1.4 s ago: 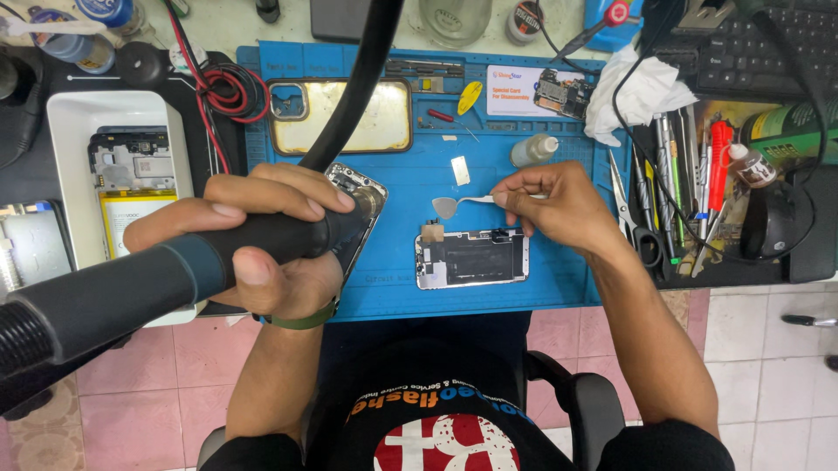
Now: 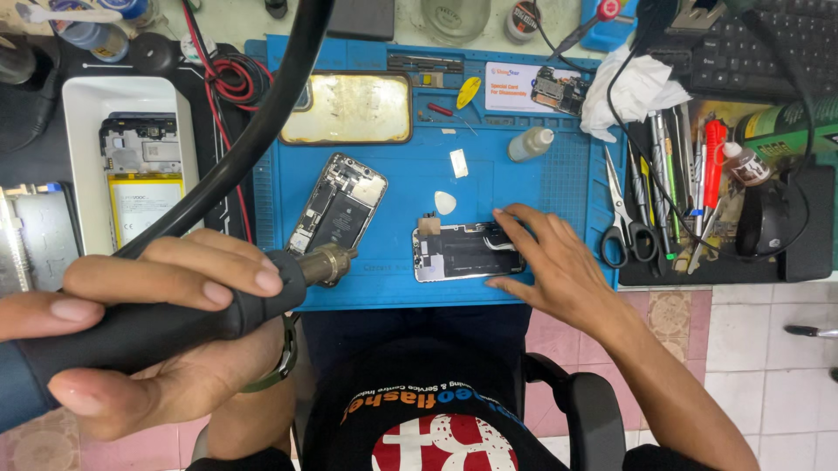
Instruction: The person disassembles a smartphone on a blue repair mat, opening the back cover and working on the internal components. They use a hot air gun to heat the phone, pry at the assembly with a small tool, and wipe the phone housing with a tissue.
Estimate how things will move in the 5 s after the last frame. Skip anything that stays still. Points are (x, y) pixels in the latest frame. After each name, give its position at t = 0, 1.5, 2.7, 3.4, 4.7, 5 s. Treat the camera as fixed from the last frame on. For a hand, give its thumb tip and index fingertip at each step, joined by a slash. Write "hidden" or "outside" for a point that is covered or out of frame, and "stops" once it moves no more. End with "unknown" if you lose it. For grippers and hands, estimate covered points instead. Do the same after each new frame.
hot air gun: (164, 321) (380, 208) (398, 207) (388, 208) (398, 201) (403, 198)
curved metal tweezers: (504, 245) (522, 258) (493, 270) (484, 260) (481, 246) (480, 243)
left hand: (60, 415)/(162, 298) (430, 209)/(399, 168) (439, 211)/(414, 177) (430, 209)/(405, 176) (441, 203)/(414, 170) (446, 199)/(420, 168)
right hand: (494, 291)/(501, 214) (520, 270)/(532, 240) (486, 268)/(496, 262) (483, 253)/(486, 253) (473, 233)/(476, 237) (476, 229)/(476, 233)

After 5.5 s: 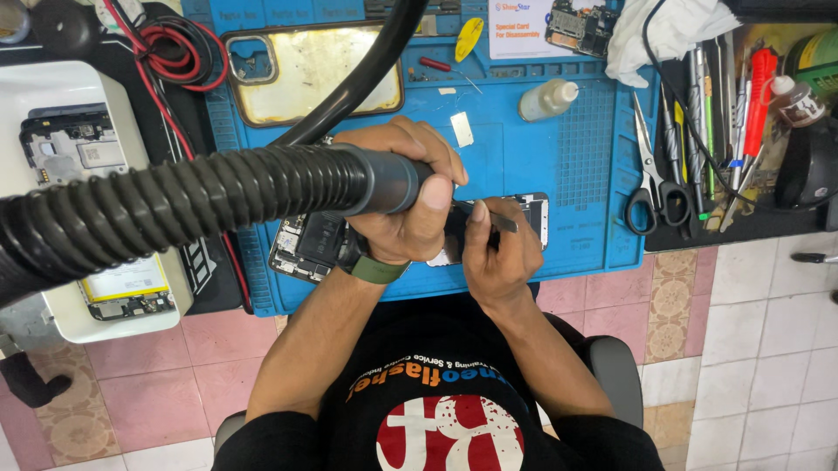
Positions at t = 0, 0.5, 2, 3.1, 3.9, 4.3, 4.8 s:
hot air gun: (390, 182) (378, 179) (325, 180) (116, 294) (73, 392) (94, 437) outside
phone screen assembly: (487, 229) (487, 229) (487, 229) (480, 224) (576, 339) (582, 359) (575, 322)
curved metal tweezers: (488, 216) (487, 216) (494, 212) (525, 209) (786, 376) (796, 391) (767, 356)
left hand: (447, 177)/(411, 144) (434, 177)/(400, 140) (380, 198)/(342, 136) outside/(12, 211) outside/(32, 279) outside/(80, 299) outside
right hand: (482, 201)/(483, 202) (480, 200)/(482, 202) (488, 196)/(489, 206) (521, 246)/(520, 178) (653, 369)/(633, 368) (660, 388)/(639, 387) (653, 354)/(634, 341)

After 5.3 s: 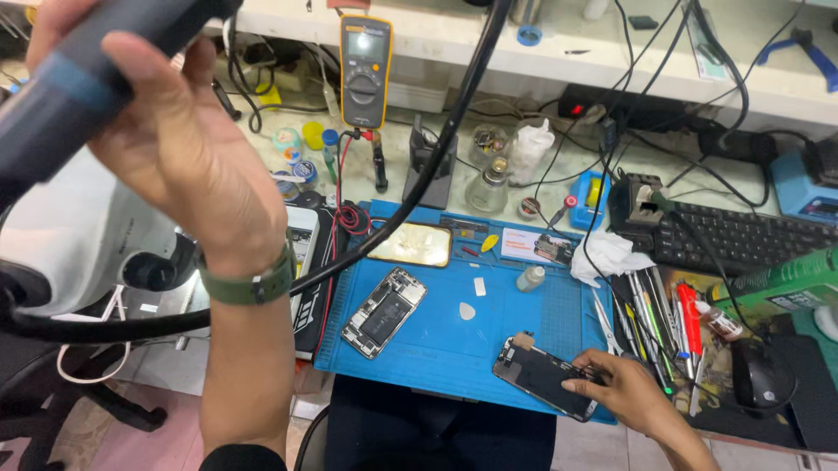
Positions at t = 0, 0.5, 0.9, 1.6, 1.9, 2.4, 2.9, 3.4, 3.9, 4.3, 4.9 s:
hot air gun: (111, 59) (382, 59) (418, 80) (441, 120) (441, 120) (441, 120) (441, 120) hidden hidden hidden hidden
phone screen assembly: (547, 377) (543, 381) (555, 378) (547, 335) (471, 338) (390, 330) (397, 332) (398, 329) (398, 328) (412, 337) (463, 365)
curved metal tweezers: hidden hidden hidden hidden hidden (557, 348) (546, 343) (534, 328) (531, 328) (540, 331) (545, 329)
left hand: (148, 77)/(146, 69) (408, 70)/(383, 51) (437, 90)/(416, 76) (403, 181)/(386, 148) (470, 364)/(462, 320) (396, 342)/(391, 323) (405, 347)/(397, 323) (406, 347)/(397, 325) (406, 345)/(398, 325) (418, 352)/(412, 333) (461, 370)/(450, 356)
right hand: (563, 385)/(576, 376) (559, 389)/(572, 373) (575, 393)/(590, 383) (572, 358)/(579, 351) (500, 364)/(508, 352) (555, 336)/(545, 330) (546, 348)/(547, 326) (539, 335)/(534, 321) (536, 334)/(530, 321) (542, 337)/(537, 324) (550, 337)/(545, 324)

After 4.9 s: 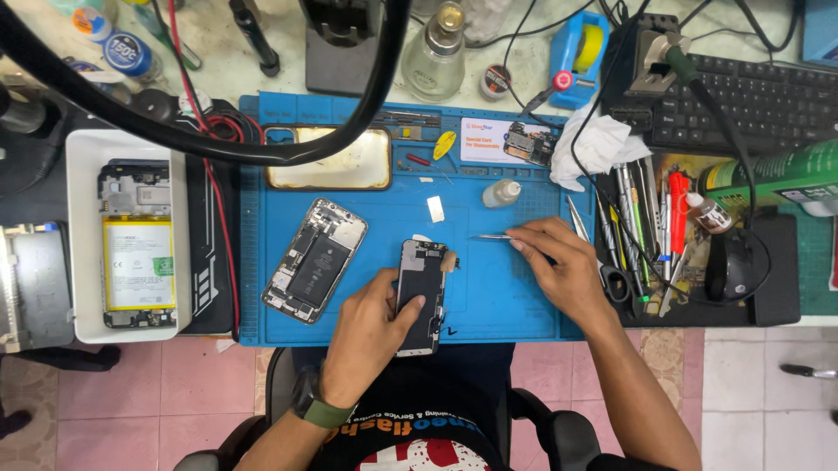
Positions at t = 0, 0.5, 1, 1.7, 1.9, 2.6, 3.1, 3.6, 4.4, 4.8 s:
curved metal tweezers: (511, 237) (520, 238) (535, 238) (531, 241) (519, 246) (480, 225) (479, 222) (460, 214) (353, 111) (346, 107)
yellowed phone case: (327, 158) (332, 160) (392, 184) stops
blue mat compartment lid: (314, 110) (314, 110) (314, 110) (314, 110) (322, 110) (312, 102) (308, 104) (312, 98) (303, 81) (303, 82)
left hand: (418, 299)/(404, 282) (333, 191)/(350, 115) (396, 221)/(414, 141) (343, 135)/(340, 129) (340, 142)/(351, 128) (335, 95)/(336, 100) (314, 118)/(308, 127) (335, 122)/(333, 130) (307, 57)/(316, 33) (300, 54)/(312, 39)
right hand: (516, 245)/(511, 231) (528, 245)/(525, 231) (543, 247)/(541, 232) (537, 251)/(535, 235) (527, 255)/(524, 240) (488, 235)/(484, 218) (485, 229)/(481, 214) (469, 222)/(466, 207) (367, 121)/(353, 107) (358, 112)/(336, 93)

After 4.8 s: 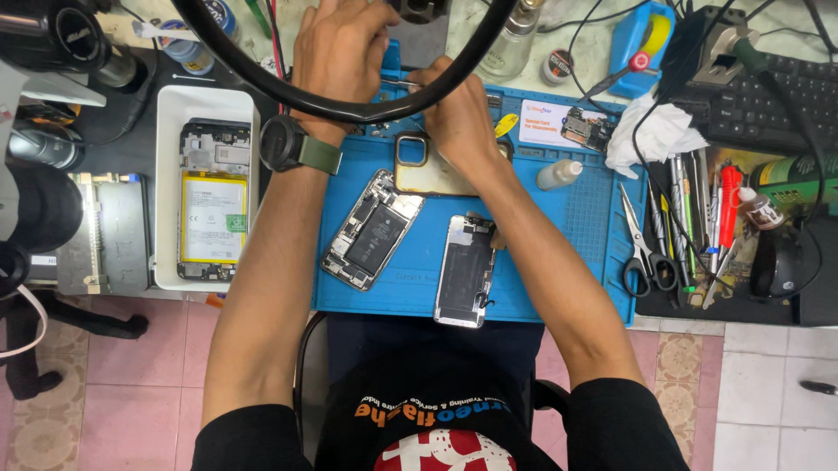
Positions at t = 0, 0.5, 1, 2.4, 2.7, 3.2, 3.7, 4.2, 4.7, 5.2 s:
phone screen assembly: (466, 271) (466, 271) (466, 271) (466, 271) (466, 271) (466, 271) (466, 271) (467, 273) (472, 275) (485, 361)
curved metal tweezers: (411, 85) (411, 85) (413, 84) (414, 79) (432, 80) (458, 125) (600, 221) (661, 215) hidden hidden
blue mat compartment lid: (380, 56) (380, 56) (381, 54) (375, 52) (378, 51) (380, 85) (388, 90) stops
left hand: (378, 29)/(393, 14) (380, 29)/(394, 19) (382, 28)/(396, 16) (375, 71)/(376, 72) (372, 69)/(373, 75) (370, 90)/(371, 83) (365, 79)/(379, 72) (458, 255)/(449, 228) (480, 266)/(449, 195) (483, 345)/(510, 317)
right hand: (421, 92)/(404, 70) (421, 95)/(411, 71) (419, 94)/(411, 73) (424, 84)/(422, 66) (439, 89)/(435, 76) (465, 133)/(465, 116) (596, 233)/(605, 214) (658, 234)/(667, 226) (687, 232)/(694, 225) (674, 120)/(691, 121)

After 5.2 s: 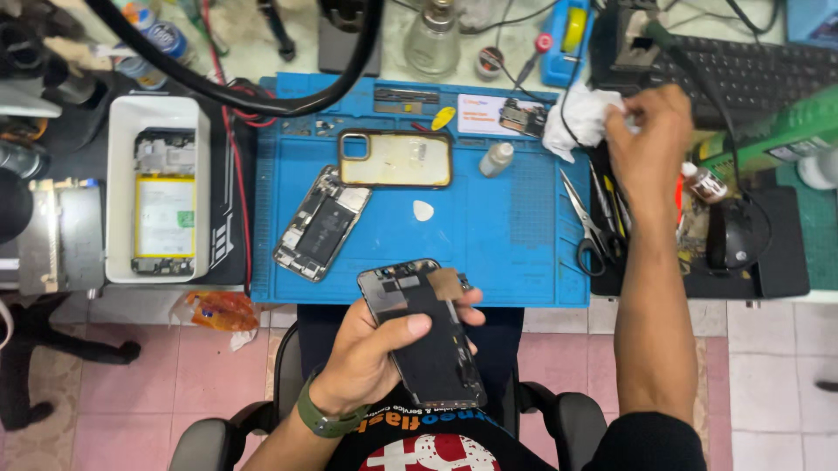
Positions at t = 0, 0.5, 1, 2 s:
phone screen assembly: (422, 336) (413, 353) (415, 350) (408, 376)
white tissue: (583, 120) (675, 256) (522, 264) (535, 274)
left hand: (418, 320)/(448, 293) (425, 358)/(460, 333) (435, 355)/(462, 312) (429, 381)/(465, 347)
right hand: (610, 107)/(626, 107) (738, 262)/(777, 259) (485, 332)/(473, 304) (508, 351)/(501, 337)

